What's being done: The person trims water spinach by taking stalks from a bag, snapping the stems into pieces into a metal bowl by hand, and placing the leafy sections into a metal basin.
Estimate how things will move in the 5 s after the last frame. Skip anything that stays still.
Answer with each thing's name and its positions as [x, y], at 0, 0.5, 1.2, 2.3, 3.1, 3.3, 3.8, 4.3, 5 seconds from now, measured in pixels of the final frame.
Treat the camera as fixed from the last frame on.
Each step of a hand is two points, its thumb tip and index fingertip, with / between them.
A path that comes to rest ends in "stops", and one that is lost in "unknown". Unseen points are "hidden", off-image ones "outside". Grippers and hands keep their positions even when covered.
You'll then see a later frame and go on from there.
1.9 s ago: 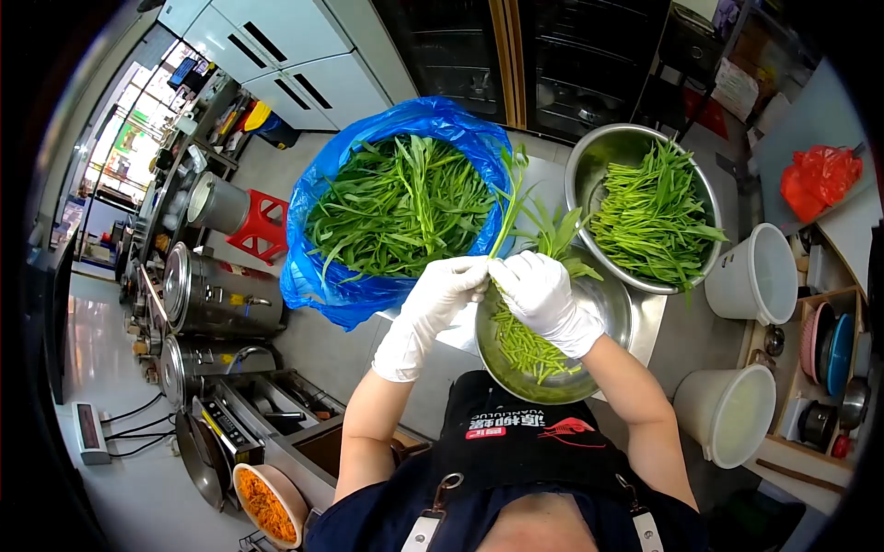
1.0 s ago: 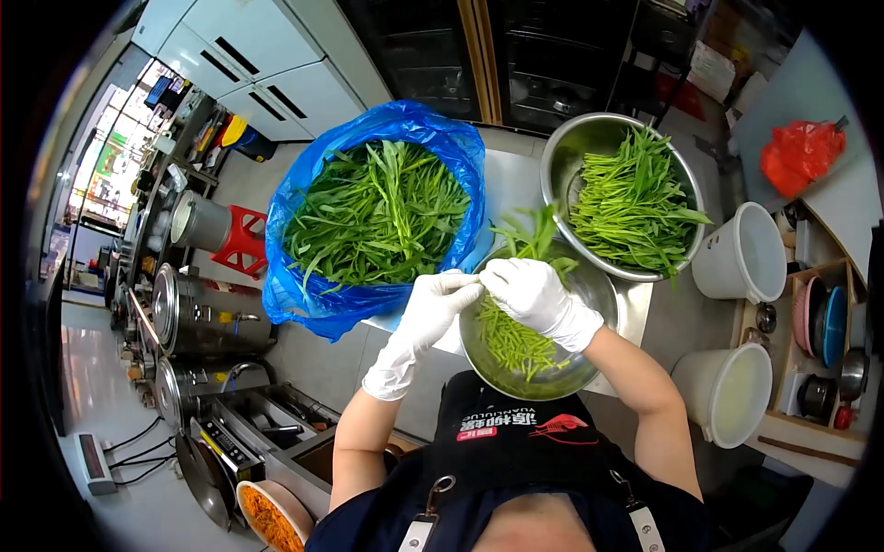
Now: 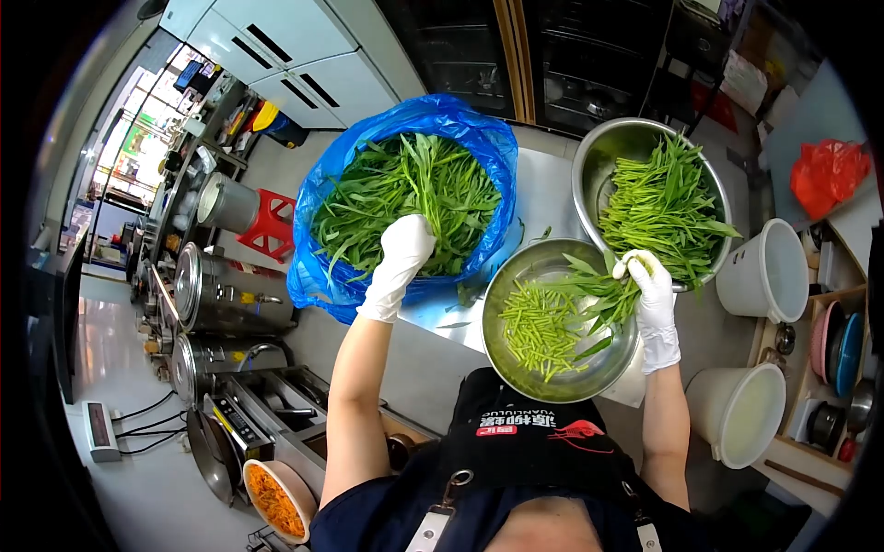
bunch of leafy water spinach tops: [608, 293] [605, 312] [572, 325] [547, 254] [528, 322] [540, 320] [617, 301] [612, 315] [589, 324]
water spinach stalk: [418, 190] [423, 192] [414, 222] [466, 253] [509, 273] [533, 284] hidden hidden hidden
water spinach stalk: hidden hidden hidden hidden hidden [418, 201] [419, 200] [410, 189] [369, 159]
left hand: [431, 237]/[425, 232] [422, 235]/[427, 224] [367, 221]/[368, 220] [400, 249]/[400, 244] [490, 272]/[488, 267] [508, 289]/[512, 281] [431, 245]/[415, 248] [378, 220]/[377, 220] [327, 222]/[339, 220]
right hand: [630, 261]/[623, 260] [625, 267]/[619, 267] [570, 277]/[563, 282] [503, 256]/[500, 251] [507, 278]/[499, 285] [538, 274]/[529, 276] [643, 260]/[632, 263] [641, 268]/[632, 268] [610, 267]/[599, 270]

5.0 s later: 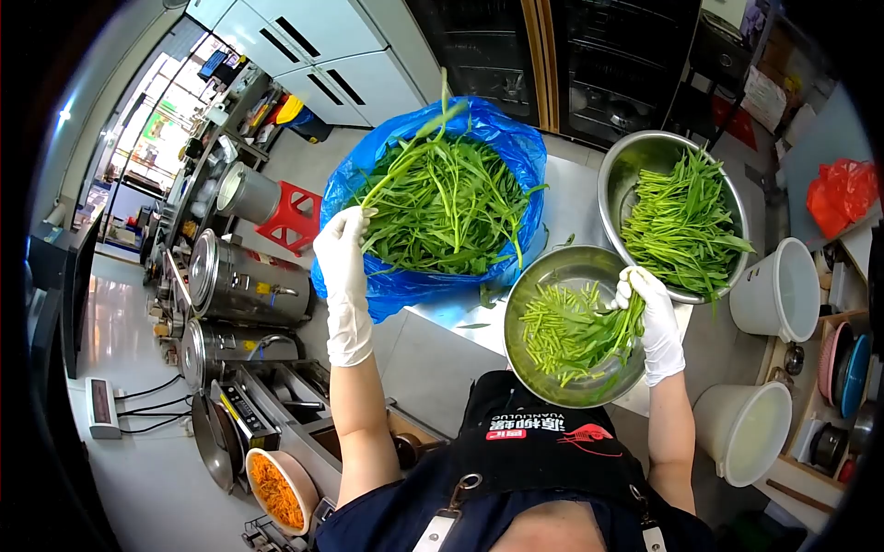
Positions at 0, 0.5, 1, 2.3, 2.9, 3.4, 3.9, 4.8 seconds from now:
bunch of leafy water spinach tops: [610, 328] [584, 291] [601, 236] [622, 235] [619, 223] [618, 241] [598, 294] [572, 301]
water spinach stalk: [407, 153] [499, 202] [556, 221] [555, 244] [567, 236] [566, 248] [562, 269] [561, 300]
left hand: [361, 212]/[372, 212] [444, 242]/[456, 246] [503, 260]/[513, 269] [478, 290]/[493, 299] [490, 290]/[499, 301] [486, 296]/[497, 306] [489, 300]/[500, 308] [549, 310]/[556, 308]
right hand: [633, 274]/[623, 276] [570, 268]/[571, 262] [532, 274]/[528, 248] [578, 245]/[579, 237] [574, 251]/[574, 242] [588, 245]/[591, 234] [592, 253]/[587, 251] [569, 305]/[567, 294]

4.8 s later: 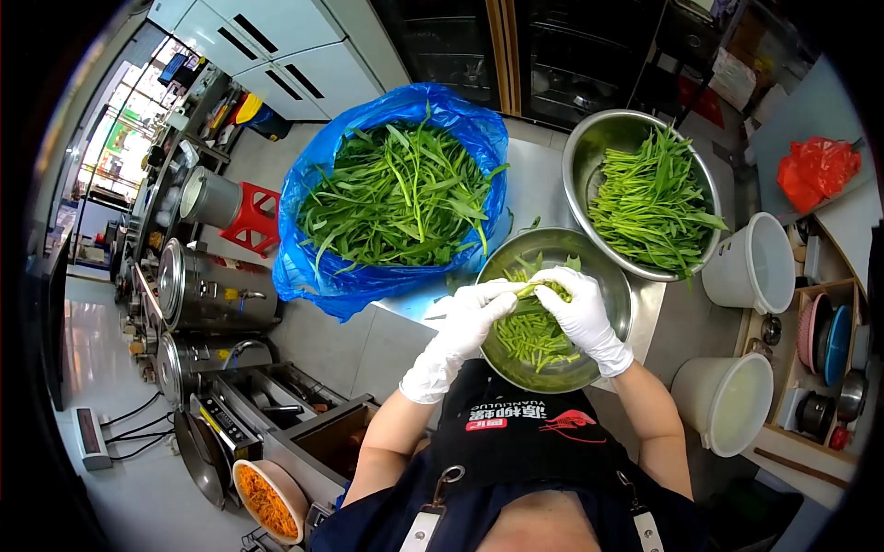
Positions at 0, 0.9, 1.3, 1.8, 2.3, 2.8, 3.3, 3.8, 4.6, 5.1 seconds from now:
bunch of leafy water spinach tops: [541, 287] [612, 304] [596, 315] [577, 307] [560, 252] [560, 298] [594, 308] [613, 231] [579, 244] [553, 284]
water spinach stalk: [471, 210] [471, 210] [476, 208] [488, 176] [529, 239] [548, 233] [525, 221] [523, 276] [521, 279] [533, 280]
left hand: [517, 298]/[525, 295] [492, 266]/[488, 267] [489, 240]/[498, 237] [500, 272]/[498, 263] [497, 293]/[506, 284] [512, 288]/[521, 282] [471, 287]/[480, 285] [464, 317]/[475, 311] [493, 292]/[502, 289] [511, 290]/[518, 290]
right hand: [538, 291]/[536, 280] [639, 264]/[634, 263] [635, 267]/[625, 274] [558, 276]/[559, 268] [515, 299]/[504, 292] [522, 306]/[524, 296] [592, 267]/[590, 260] [556, 272]/[547, 260] [528, 278]/[521, 267] [531, 289]/[529, 277]

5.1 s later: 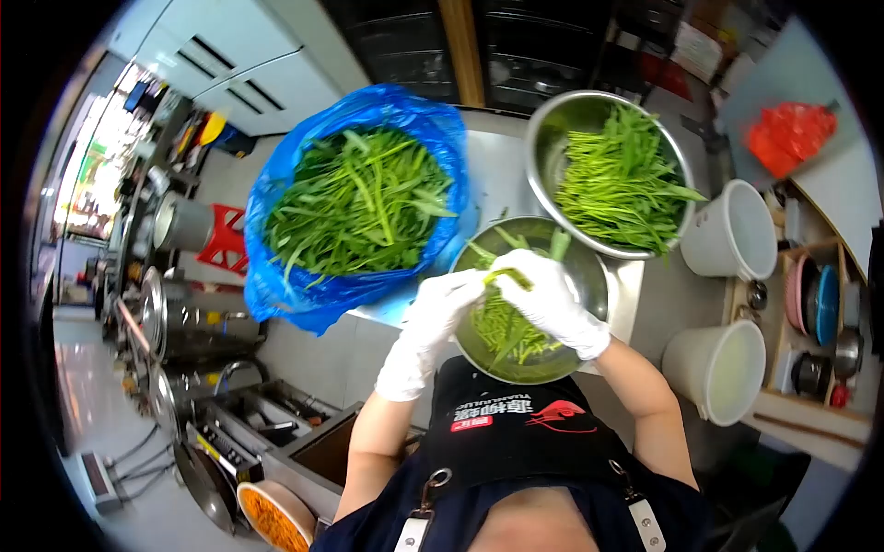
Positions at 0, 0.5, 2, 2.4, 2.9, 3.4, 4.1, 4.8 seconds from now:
bunch of leafy water spinach tops: [522, 276] [603, 261] [567, 185] [530, 257] [531, 225] [633, 177] [624, 121] [609, 127]
water spinach stalk: hidden [373, 198] [467, 237] [477, 244] [489, 238] hidden hidden hidden
left hand: [480, 286]/[488, 284] [390, 232]/[382, 234] [428, 277]/[419, 258] [430, 275]/[432, 269] [447, 268]/[451, 278] [492, 297]/[496, 294] [517, 315]/[517, 308] [362, 199]/[358, 205]
right hand: [500, 283]/[497, 271] [633, 229]/[624, 225] [498, 231]/[493, 219] [511, 217]/[509, 211] [460, 275]/[462, 273] [626, 131]/[619, 125] [570, 134]/[571, 127] [441, 199]/[442, 197]

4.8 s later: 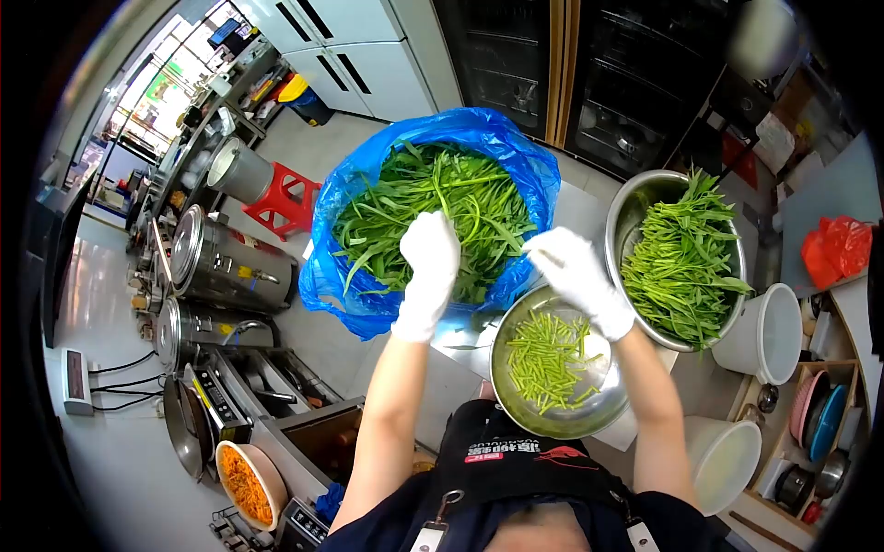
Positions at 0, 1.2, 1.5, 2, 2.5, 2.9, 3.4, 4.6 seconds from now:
water spinach stalk: [442, 190] [494, 241] [537, 295] [540, 324] [552, 328] [573, 343] [588, 346] [606, 386]
left hand: [447, 222]/[440, 227] [446, 316]/[444, 301] [455, 322]/[461, 314] [482, 315]/[491, 303] [504, 324]/[513, 312] [525, 329]/[529, 319] [557, 351]/[552, 316] [435, 244]/[438, 241]
right hand: [532, 255]/[532, 251] [608, 302]/[607, 286] [577, 300]/[576, 292] [554, 328]/[553, 319] [587, 297]/[582, 290] [537, 332]/[539, 324] [606, 330]/[600, 327] [607, 349]/[602, 347]

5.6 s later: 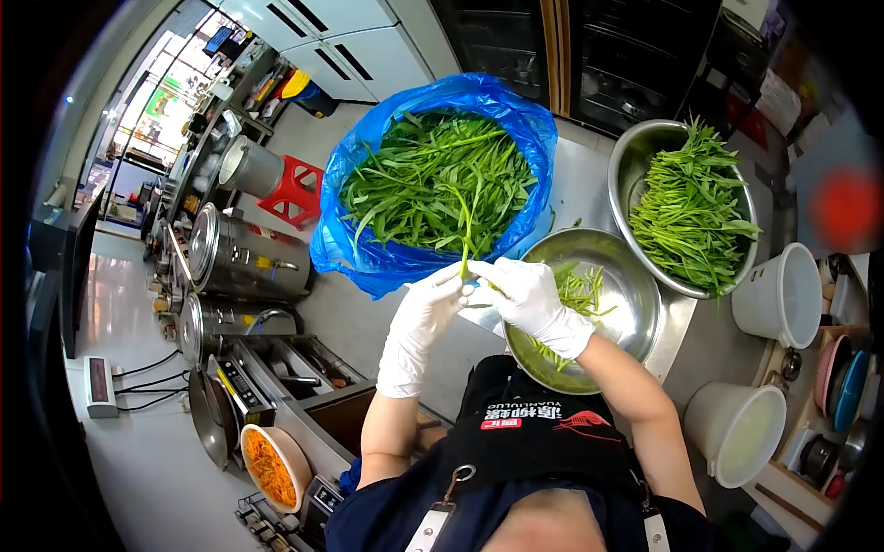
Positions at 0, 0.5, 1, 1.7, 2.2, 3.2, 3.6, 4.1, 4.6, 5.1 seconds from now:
water spinach stalk: [541, 338] [530, 337] [501, 297] [589, 259] [530, 296] [593, 256] [593, 265] [624, 258] [599, 271] [582, 310]
water spinach stalk: [466, 221] [468, 222] [475, 218] [460, 218] [470, 213] [482, 216] [517, 227] [553, 263] [545, 256] [564, 301]
left hand: [456, 280]/[470, 262] [465, 267]/[482, 256] [470, 273]/[477, 265] [469, 269]/[474, 264] [479, 265]/[481, 252] [481, 289]/[480, 279] [486, 311]/[487, 305] [489, 304]/[491, 296] [517, 295]/[521, 302] [548, 302]/[552, 302]
right hand: [484, 287]/[477, 267] [486, 282]/[484, 263] [480, 252]/[480, 250] [565, 213]/[564, 210] [505, 252]/[504, 250] [570, 212]/[573, 208] [581, 228]/[571, 216] [567, 265]/[567, 255] [531, 305]/[519, 286] [606, 262]/[602, 258]

